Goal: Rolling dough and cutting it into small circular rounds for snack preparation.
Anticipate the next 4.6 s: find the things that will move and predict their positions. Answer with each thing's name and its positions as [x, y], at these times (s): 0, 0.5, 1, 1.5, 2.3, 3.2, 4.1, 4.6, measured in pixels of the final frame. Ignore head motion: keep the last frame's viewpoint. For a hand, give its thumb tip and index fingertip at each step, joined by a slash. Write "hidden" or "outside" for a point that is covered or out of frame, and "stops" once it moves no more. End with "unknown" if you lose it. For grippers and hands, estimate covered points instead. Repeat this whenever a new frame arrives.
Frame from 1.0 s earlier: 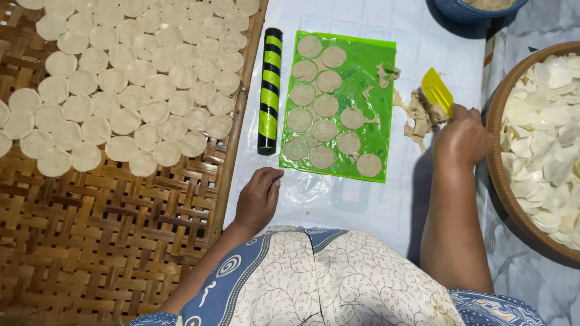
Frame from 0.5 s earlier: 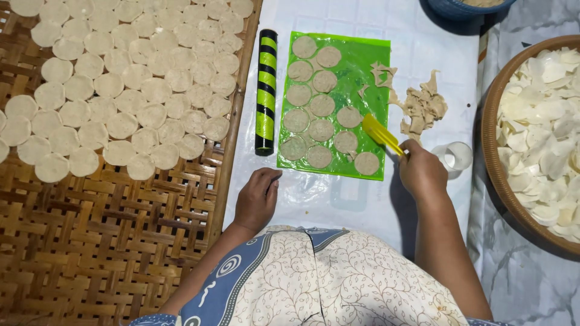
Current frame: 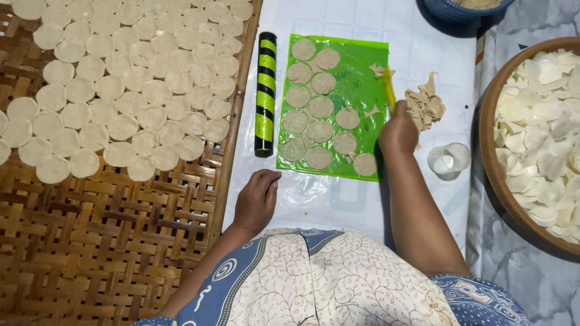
yellow plastic spatula: [390, 89] [390, 108] [378, 138] [371, 130] [301, 161] [314, 152] [361, 96] [347, 96]
flat dough round: [347, 119] [347, 119] [347, 119] [349, 117] [273, 159] [120, 166] [103, 180] [87, 186]
crumpled dough scrap: [382, 72] [398, 77] stops
left hand: [274, 183]/[280, 175] [275, 183]/[280, 175] [275, 183]/[281, 175] [274, 181]/[279, 173] [263, 157]/[265, 153] [111, 169]/[112, 162] [103, 183]/[60, 177] [135, 173]/[100, 161]
right hand: [392, 116]/[392, 108] [397, 144]/[400, 132] [401, 156]/[396, 145] [393, 148]/[385, 138] [329, 173]/[319, 164] [342, 166]/[335, 154] [384, 109]/[380, 106] [365, 113]/[362, 104]

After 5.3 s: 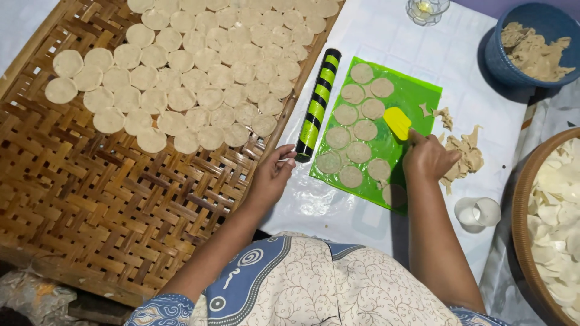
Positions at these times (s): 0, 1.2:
yellow plastic spatula: [398, 123] [315, 162]
flat dough round: [372, 109] [272, 151]
left hand: [291, 162]/[293, 146] [261, 152]/[265, 147]
right hand: [415, 144]/[409, 134] [340, 179]/[334, 169]

